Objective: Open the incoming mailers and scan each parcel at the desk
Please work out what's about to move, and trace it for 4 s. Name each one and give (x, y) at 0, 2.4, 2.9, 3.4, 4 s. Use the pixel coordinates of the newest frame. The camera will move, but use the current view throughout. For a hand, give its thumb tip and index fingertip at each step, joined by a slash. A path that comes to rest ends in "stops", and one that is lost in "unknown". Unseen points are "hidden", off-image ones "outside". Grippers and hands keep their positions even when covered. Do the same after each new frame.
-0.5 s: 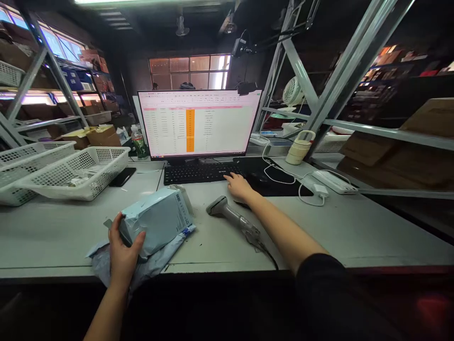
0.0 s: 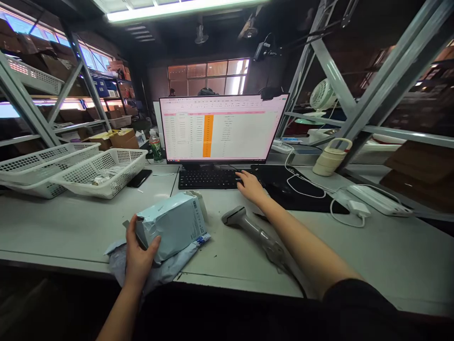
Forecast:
light blue product box: (170, 224) hidden (195, 188) (176, 199) (177, 227)
empty grey poly mailer: (160, 267) (115, 333) hidden hidden hidden
left hand: (156, 234)/(131, 216) (100, 306)/(104, 304) unknown

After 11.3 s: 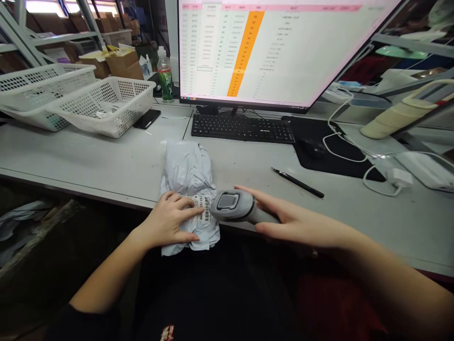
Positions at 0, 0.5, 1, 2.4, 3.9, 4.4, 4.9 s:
grey poly mailer with shipping label: (189, 194) (183, 189) (184, 189) (176, 196) (180, 203) (188, 207) (188, 209)
grey barcode scanner: (241, 207) (234, 216) (228, 209) (256, 185) (256, 185) (258, 183) (314, 182)
black pen knife: (299, 183) (299, 183) (299, 183) (299, 183) (309, 169) (286, 181) (345, 177)
left hand: (198, 240)/(205, 211) (196, 226)/(204, 211) (194, 234)/(192, 227) unknown
right hand: (258, 224)/(237, 184) (245, 230)/(225, 197) (241, 227)/(214, 189) (280, 143)/(273, 141) (307, 173)/(301, 168) (272, 188)/(264, 172) (324, 173)/(320, 167)

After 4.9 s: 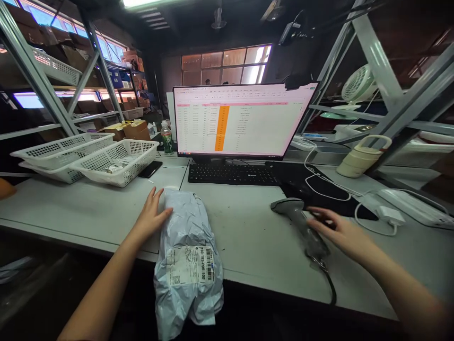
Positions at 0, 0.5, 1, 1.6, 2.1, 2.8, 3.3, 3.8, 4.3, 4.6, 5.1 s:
grey poly mailer with shipping label: (187, 260) (188, 258) (184, 236) (161, 215) (179, 229) (180, 230) (173, 240) (185, 230) (182, 237) (178, 242) (168, 238)
black pen knife: (323, 220) (199, 197) (215, 187) (222, 198) (229, 204) (218, 192) (236, 206) (223, 190) (251, 210) (259, 215) (259, 215)
left hand: (170, 207)/(163, 189) (174, 192)/(173, 195) unknown
right hand: (306, 216)/(303, 209) (194, 200)/(194, 199) (201, 181)/(205, 187) (214, 179)/(214, 182) (213, 195)/(215, 191) (210, 195)/(211, 186) (205, 210)/(204, 211) (229, 192)/(227, 197) (225, 203)/(220, 198) (196, 214)/(199, 204) (203, 237)/(210, 241)

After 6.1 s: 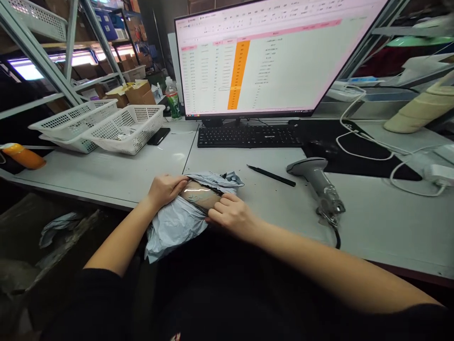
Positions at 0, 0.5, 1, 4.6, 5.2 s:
grey poly mailer with shipping label: (183, 218) (187, 223) (195, 214) hidden hidden
clear oval pouch with blue trim: (199, 195) (205, 199) (210, 199) (224, 184) (196, 185)
left hand: (184, 182)/(188, 179) (176, 194)/(179, 190) (185, 220)/(184, 209) unknown
right hand: (205, 216)/(216, 217) (227, 216)/(233, 217) (207, 217)/(208, 220) (244, 178)/(244, 168) (229, 192)/(230, 168)

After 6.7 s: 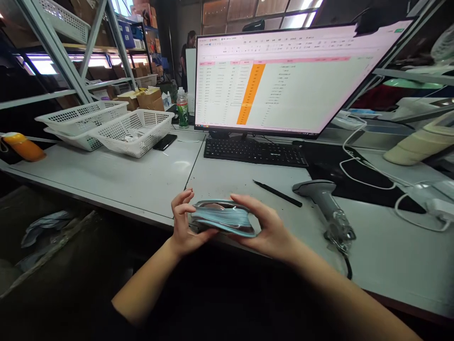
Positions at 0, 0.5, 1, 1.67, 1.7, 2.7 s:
clear oval pouch with blue trim: (221, 218) (224, 209) (205, 193) (201, 195) (202, 195) (218, 211)
left hand: (217, 230)/(195, 207) (205, 215)/(199, 194) (195, 197)/(209, 204) (202, 208)/(192, 196) (203, 209)/(192, 197) (207, 222)/(202, 204)
right hand: (228, 234)/(227, 196) (264, 213)/(257, 172) (221, 214)/(218, 199) (225, 199)/(223, 200) (225, 199)/(224, 199) (245, 194)/(243, 198)

